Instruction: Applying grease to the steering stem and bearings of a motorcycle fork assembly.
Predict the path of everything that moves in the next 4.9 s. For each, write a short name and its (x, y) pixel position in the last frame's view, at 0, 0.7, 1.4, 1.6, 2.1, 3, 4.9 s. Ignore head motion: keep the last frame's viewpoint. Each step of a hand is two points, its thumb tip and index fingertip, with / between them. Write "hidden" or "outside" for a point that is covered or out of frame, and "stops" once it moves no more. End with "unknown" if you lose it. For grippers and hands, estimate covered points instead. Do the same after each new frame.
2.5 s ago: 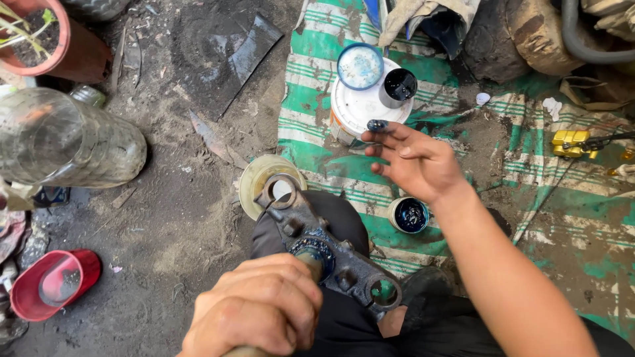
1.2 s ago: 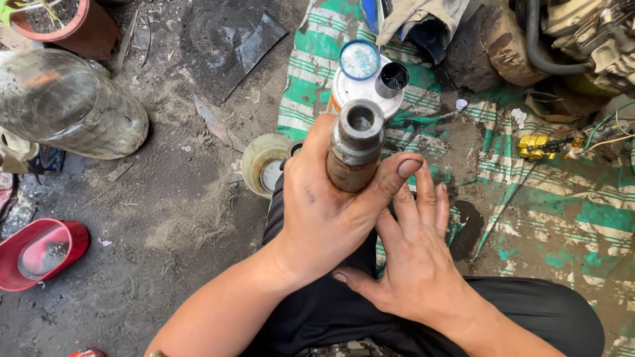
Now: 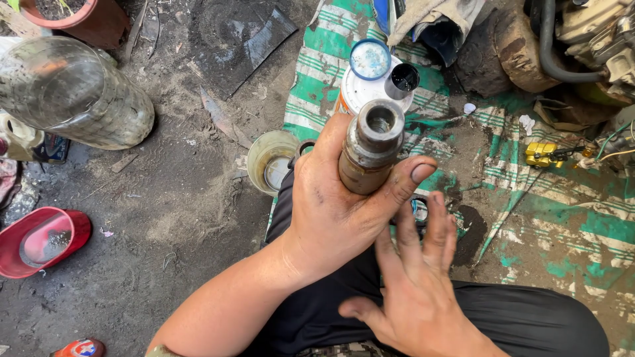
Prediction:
metal steering stem with lower triple clamp: (364, 169) (325, 182) (341, 167) (336, 174) (349, 157) (342, 154) hidden
left hand: (424, 173)/(386, 138) (371, 192)/(336, 162) (297, 182)/(290, 195) (306, 190)/(284, 215) (312, 189)/(318, 198) (370, 218)/(331, 185) unknown
right hand: (336, 305)/(378, 214) (450, 166)/(434, 139) (343, 119)/(355, 87) (344, 118)/(355, 88) (408, 120)/(382, 107) (386, 207)/(338, 170) (449, 300)/(439, 267)

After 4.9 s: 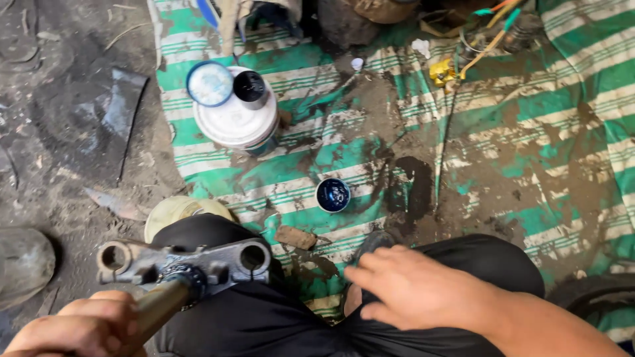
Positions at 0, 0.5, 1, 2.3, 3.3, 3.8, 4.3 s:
metal steering stem with lower triple clamp: hidden hidden hidden (108, 343) outside outside outside
right hand: (369, 304)/(347, 276) (362, 325)/(355, 290) (366, 307)/(363, 278) (371, 277)/(355, 243) (363, 251)/(348, 224) (307, 303)/(255, 263) (268, 324)/(200, 279)

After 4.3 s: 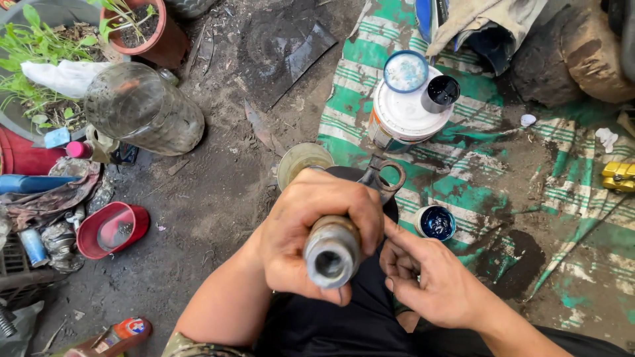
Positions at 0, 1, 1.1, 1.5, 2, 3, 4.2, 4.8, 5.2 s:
metal steering stem with lower triple clamp: (335, 233) (315, 230) (315, 230) (314, 229) (316, 227) (319, 231) (312, 230) stops
left hand: (354, 299)/(359, 251) (322, 290)/(343, 245) (323, 290)/(343, 245) (323, 291)/(343, 245) (324, 287)/(346, 242) (322, 289)/(340, 243) (318, 282)/(339, 237) (316, 277)/(338, 234) (322, 276)/(341, 232)
right hand: (395, 286)/(365, 215) (385, 279)/(356, 225) (384, 279)/(357, 237) (383, 277)/(365, 255) (387, 278)/(355, 227) (382, 266)/(354, 237) (369, 286)/(351, 222) (377, 283)/(350, 238) (382, 280)/(361, 223)

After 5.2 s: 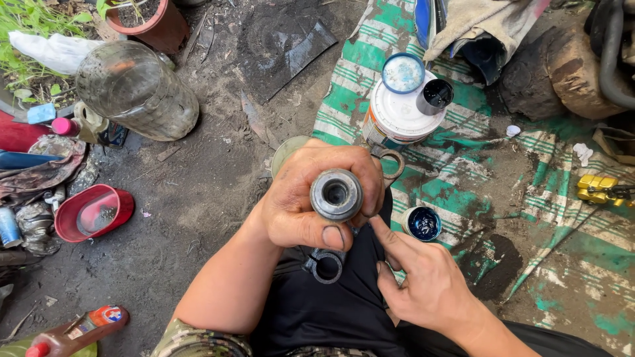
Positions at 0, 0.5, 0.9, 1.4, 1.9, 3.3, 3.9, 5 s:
metal steering stem with lower triple clamp: (337, 198) (338, 200) (351, 202) (365, 191) (321, 200) (339, 206) (343, 204) (344, 207)
left hand: (349, 245)/(362, 209) (349, 245)/(362, 209) (362, 250)/(365, 213) (366, 239)/(373, 216) (321, 263)/(322, 227) (336, 267)/(339, 231) (339, 264)/(344, 229) (340, 266)/(345, 231)
right hand: (384, 269)/(366, 213) (386, 261)/(362, 222) (400, 258)/(383, 216) (417, 262)/(397, 212) (410, 257)/(385, 200) (386, 237)/(389, 231) (387, 247)/(381, 237) (380, 271)/(359, 213)

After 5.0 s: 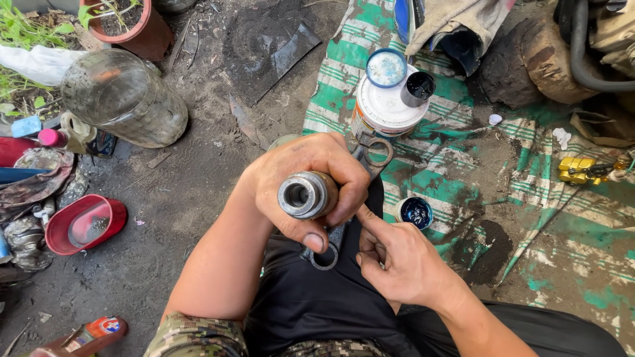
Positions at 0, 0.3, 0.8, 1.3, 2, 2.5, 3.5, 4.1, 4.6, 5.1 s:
metal steering stem with lower triple clamp: (319, 195) (319, 196) (318, 197) (318, 197) (321, 198) (335, 185) (362, 179) stops
left hand: (317, 252)/(321, 219) (317, 252)/(322, 219) (316, 254)/(321, 221) (315, 252)/(321, 221) (320, 253)/(322, 221) (338, 233)/(346, 208) (372, 231)/(376, 207) (375, 225)/(382, 201) (369, 232)/(376, 207) (373, 233)/(380, 208)
right hand: (365, 261)/(342, 206) (363, 265)/(346, 203) (362, 268)/(347, 206) (363, 273)/(347, 213) (360, 270)/(344, 216) (394, 248)/(361, 212) (381, 225)/(335, 207) (396, 221)/(374, 207) (410, 231)/(376, 213) (388, 232)/(347, 211)

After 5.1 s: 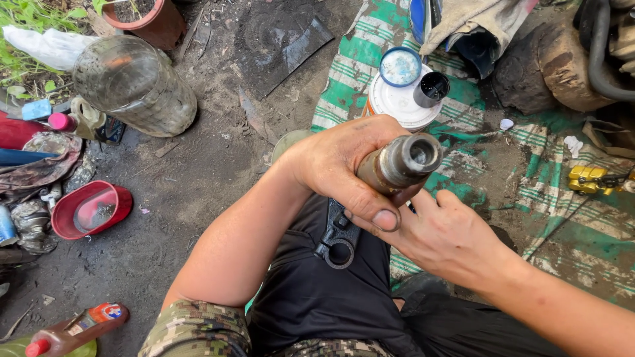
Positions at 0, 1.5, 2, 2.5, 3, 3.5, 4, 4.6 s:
metal steering stem with lower triple clamp: (378, 173) (375, 174) (373, 175) (369, 177) (369, 178) (365, 178) (362, 180) (369, 192)
left hand: (387, 225)/(395, 201) (381, 225)/(392, 202) (379, 228)/(389, 205) (377, 230)/(384, 204) (375, 230)/(382, 204) (373, 230)/(379, 204) (370, 234)/(376, 206) (372, 247)/(378, 229)
right hand: (397, 227)/(356, 205) (409, 229)/(389, 214) (410, 230)/(395, 215) (415, 230)/(399, 207) (400, 237)/(379, 222) (396, 237)/(371, 217) (397, 239)/(374, 216) (441, 235)/(444, 181)

